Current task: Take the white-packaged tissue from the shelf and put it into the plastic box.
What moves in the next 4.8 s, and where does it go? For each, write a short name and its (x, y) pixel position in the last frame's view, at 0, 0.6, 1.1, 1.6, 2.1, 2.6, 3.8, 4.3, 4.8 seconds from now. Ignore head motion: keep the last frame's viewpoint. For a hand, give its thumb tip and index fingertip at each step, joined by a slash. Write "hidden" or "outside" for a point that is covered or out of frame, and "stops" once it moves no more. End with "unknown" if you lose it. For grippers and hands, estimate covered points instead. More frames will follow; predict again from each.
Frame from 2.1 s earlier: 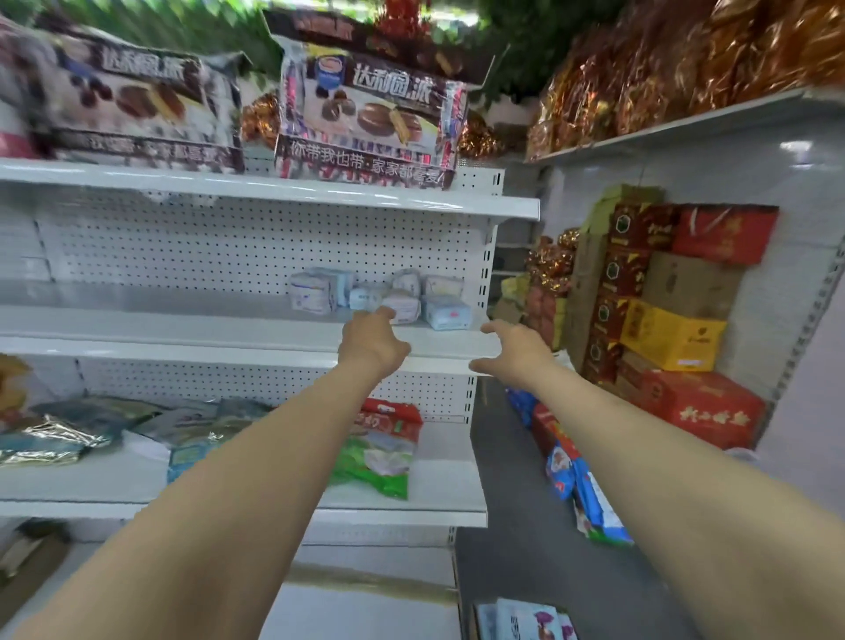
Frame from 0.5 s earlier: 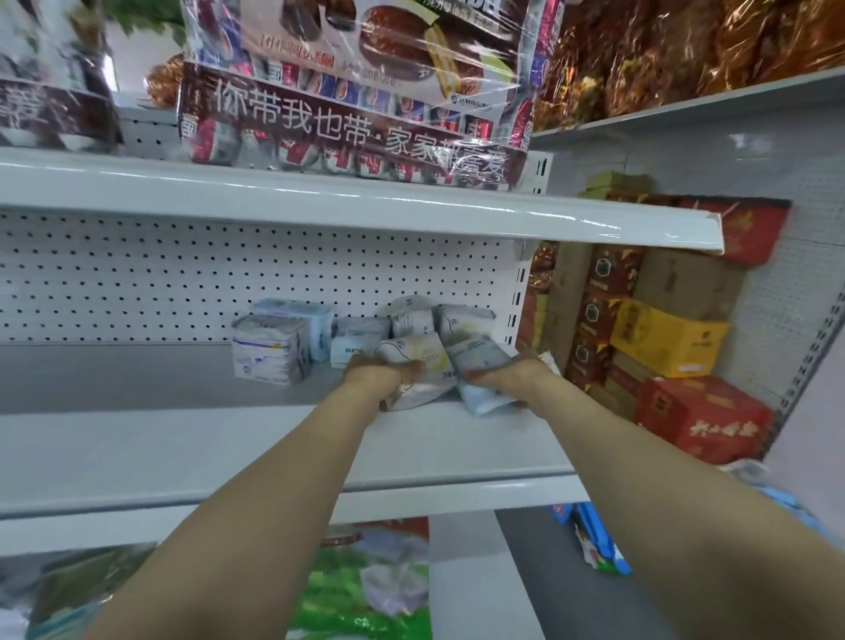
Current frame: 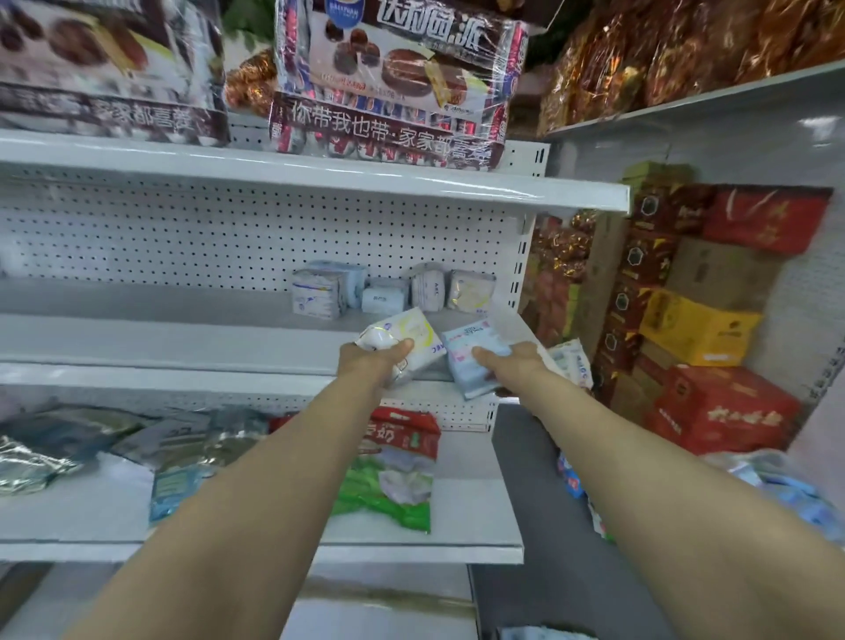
white and yellow tissue pack: (403, 343) (302, 513) outside outside outside outside hidden hidden hidden
small light blue tissue pack: (475, 356) (426, 491) (329, 623) outside outside outside hidden hidden hidden
left hand: (411, 341)/(379, 347) (303, 511)/(269, 507) (199, 628)/outside outside outside outside (203, 508)/(199, 443) (210, 363)/(185, 310) (276, 322)/(257, 287)
right hand: (471, 349)/(500, 357) (424, 490)/(448, 484) (323, 618)/(343, 620) outside outside outside (302, 512)/(328, 449) (318, 377)/(362, 328) (354, 324)/(390, 305)

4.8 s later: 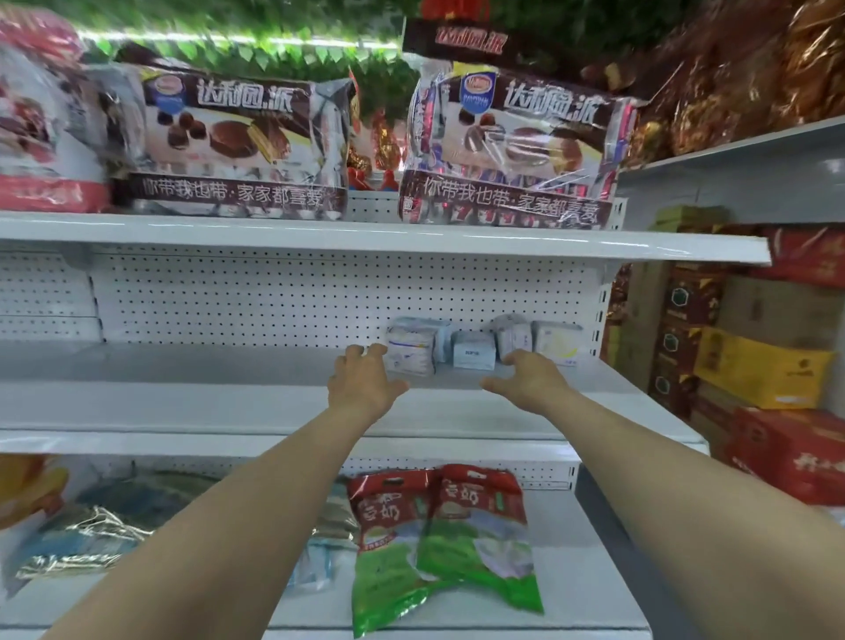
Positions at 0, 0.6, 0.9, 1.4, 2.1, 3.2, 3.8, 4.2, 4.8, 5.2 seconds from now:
white tissue pack with purple print: (409, 351) (414, 349) (419, 350) (409, 365) (391, 473) outside outside outside outside outside
small light blue tissue pack: (474, 351) (474, 351) (469, 350) (459, 379) (479, 452) outside outside outside stops
left hand: (407, 381)/(381, 346) (414, 344)/(387, 319) (422, 344)/(396, 322) (421, 354)/(388, 350) (400, 442)/(358, 475) outside outside outside outside outside
right hand: (481, 380)/(506, 359) (461, 340)/(477, 335) (461, 337)/(479, 360) (444, 359)/(463, 363) (462, 470)/(484, 455) outside outside outside outside outside

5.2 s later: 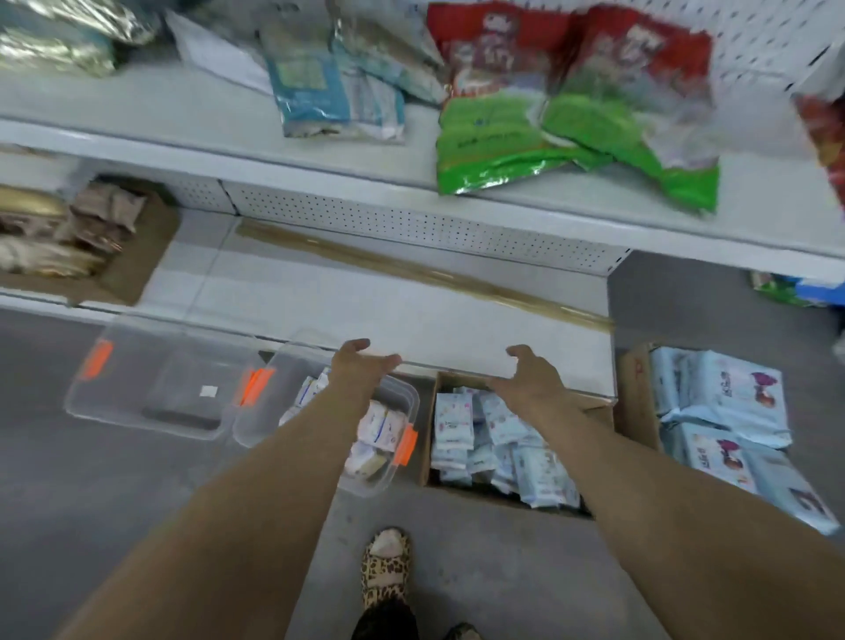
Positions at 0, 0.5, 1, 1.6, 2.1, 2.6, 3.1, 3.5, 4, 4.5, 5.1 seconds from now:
small light blue tissue pack: outside outside outside outside outside outside outside outside (539, 203) (491, 400) (496, 436)
white and yellow tissue pack: outside outside outside outside outside outside outside outside (778, 130) (623, 373) (570, 415)
left hand: (410, 363)/(376, 350) outside unknown
right hand: (486, 376)/(509, 350) outside unknown

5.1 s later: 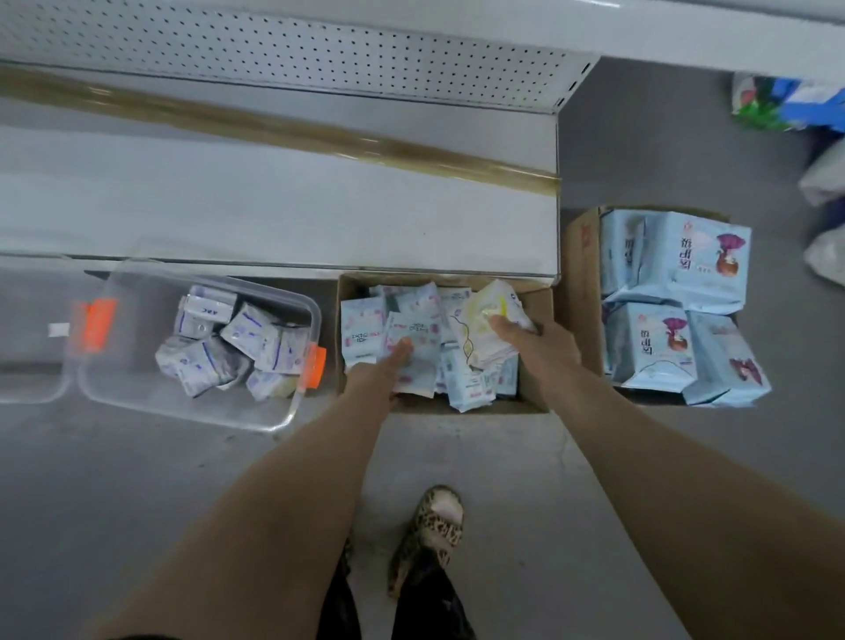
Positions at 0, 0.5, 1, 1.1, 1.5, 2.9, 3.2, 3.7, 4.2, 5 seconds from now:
small light blue tissue pack: (413, 351) (367, 348) stops
white and yellow tissue pack: (491, 325) (409, 342) (250, 374) (233, 378) (223, 387) hidden hidden hidden hidden hidden
left hand: (410, 341)/(395, 365) (317, 348)/(317, 367) (234, 379)/(228, 382) (219, 380)/(211, 385) (197, 387)/(187, 396) unknown
right hand: (497, 316)/(513, 325) (412, 332)/(433, 343) (260, 370)/(280, 369) (249, 373)/(264, 373) (237, 383)/(262, 366) unknown

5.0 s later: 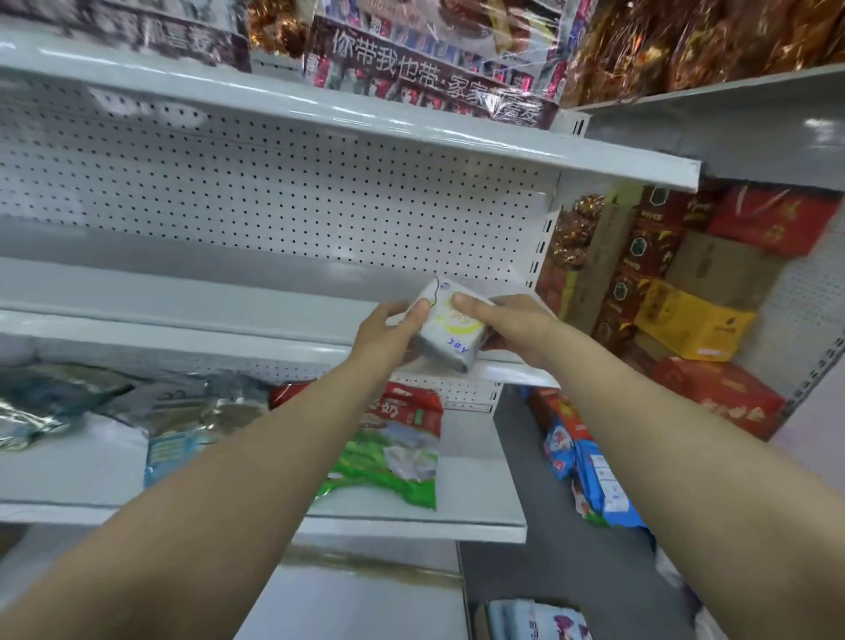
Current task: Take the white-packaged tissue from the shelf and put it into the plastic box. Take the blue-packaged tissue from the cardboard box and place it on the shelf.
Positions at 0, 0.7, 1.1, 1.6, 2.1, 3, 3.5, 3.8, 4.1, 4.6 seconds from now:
white and yellow tissue pack: (450, 323) (227, 557) outside outside outside hidden hidden hidden hidden hidden
left hand: (427, 305)/(413, 309) (183, 556)/(173, 558) outside outside outside (283, 620)/(277, 558) (568, 568)/(558, 483) (662, 543)/(655, 468) (663, 537)/(652, 485) (637, 585)/(608, 542)
right hand: (452, 302)/(460, 321) (233, 567)/(262, 557) outside outside outside (341, 629)/(361, 568) (677, 631)/(687, 531) (765, 597)/(780, 522) (734, 565)/(756, 526) (697, 605)/(707, 594)

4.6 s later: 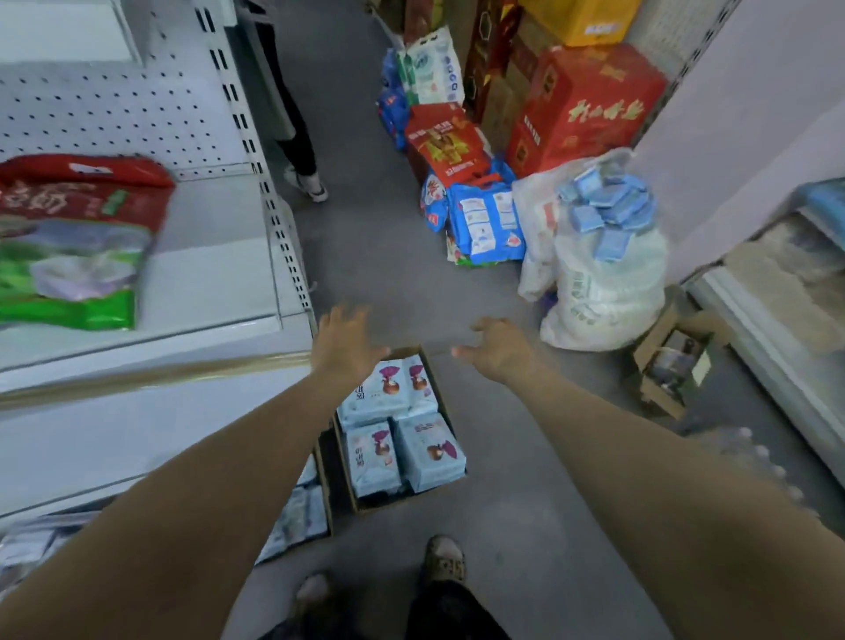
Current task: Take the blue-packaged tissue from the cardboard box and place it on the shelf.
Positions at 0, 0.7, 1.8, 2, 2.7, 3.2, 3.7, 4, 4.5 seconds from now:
large blue tissue pack with cartoon girl: (376, 391) (374, 386) (381, 390) (381, 389) (364, 398) (266, 427) outside outside hidden
large blue tissue pack with cartoon girl: (429, 450) (429, 447) (415, 458) (414, 459) (431, 451) (389, 443) (180, 448) outside hidden
left hand: (387, 347)/(366, 307) (368, 402)/(336, 403) (366, 394)/(356, 414) (370, 394)/(355, 416) (358, 402)/(357, 414) (256, 447)/(272, 455) outside unknown
right hand: (453, 350)/(476, 333) (439, 435)/(451, 447) (417, 449)/(424, 461) (418, 456)/(423, 464) (432, 440)/(444, 461) (399, 450)/(412, 455) (177, 498)/(214, 482) outside unknown

